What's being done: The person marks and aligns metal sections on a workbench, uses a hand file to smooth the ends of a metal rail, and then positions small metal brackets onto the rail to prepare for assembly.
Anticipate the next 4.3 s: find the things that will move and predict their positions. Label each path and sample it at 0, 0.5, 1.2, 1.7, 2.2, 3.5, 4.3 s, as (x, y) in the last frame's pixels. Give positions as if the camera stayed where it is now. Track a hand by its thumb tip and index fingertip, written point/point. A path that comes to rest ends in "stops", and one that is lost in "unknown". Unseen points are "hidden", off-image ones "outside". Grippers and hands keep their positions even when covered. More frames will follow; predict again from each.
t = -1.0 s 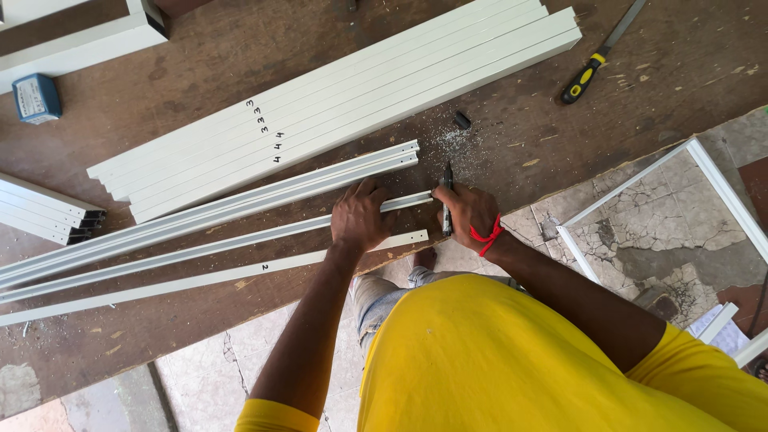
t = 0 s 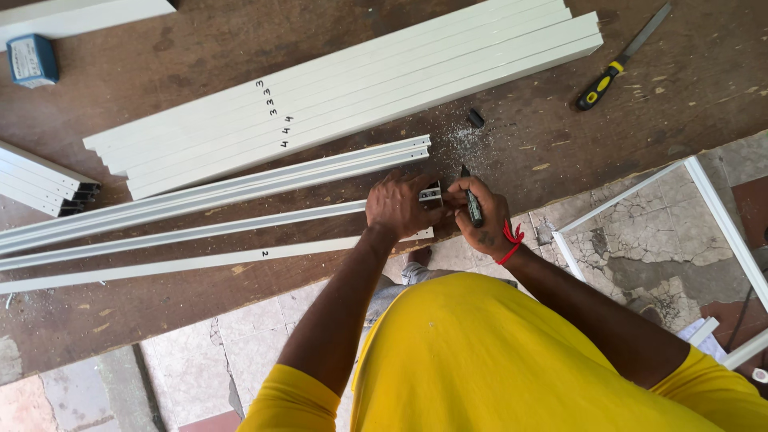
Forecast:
black marker pen: (470, 198) (485, 185) (456, 186) (451, 188) (480, 166) (462, 207) (429, 228)
white metal channel rail: (218, 229) (220, 229) (214, 230) (212, 232) (213, 229) (201, 210) (201, 210)
white metal rail marked 2: (217, 260) (217, 260) (217, 260) (217, 260) (217, 260) (202, 239) (269, 232)
small metal bracket: (430, 193) (431, 194) (428, 194) (427, 195) (431, 192) (440, 205) hidden
left hand: (446, 215)/(431, 180) (446, 215)/(435, 181) (441, 212)/(434, 184) (438, 213)/(433, 183) (441, 211)/(435, 175) (389, 223)/(391, 203) (403, 226)/(395, 197)
right hand: (464, 210)/(455, 187) (462, 182)/(457, 183) (436, 190)/(442, 184) (439, 198)/(437, 185) (452, 163)/(452, 158) (450, 217)/(452, 199) (417, 238)/(414, 214)

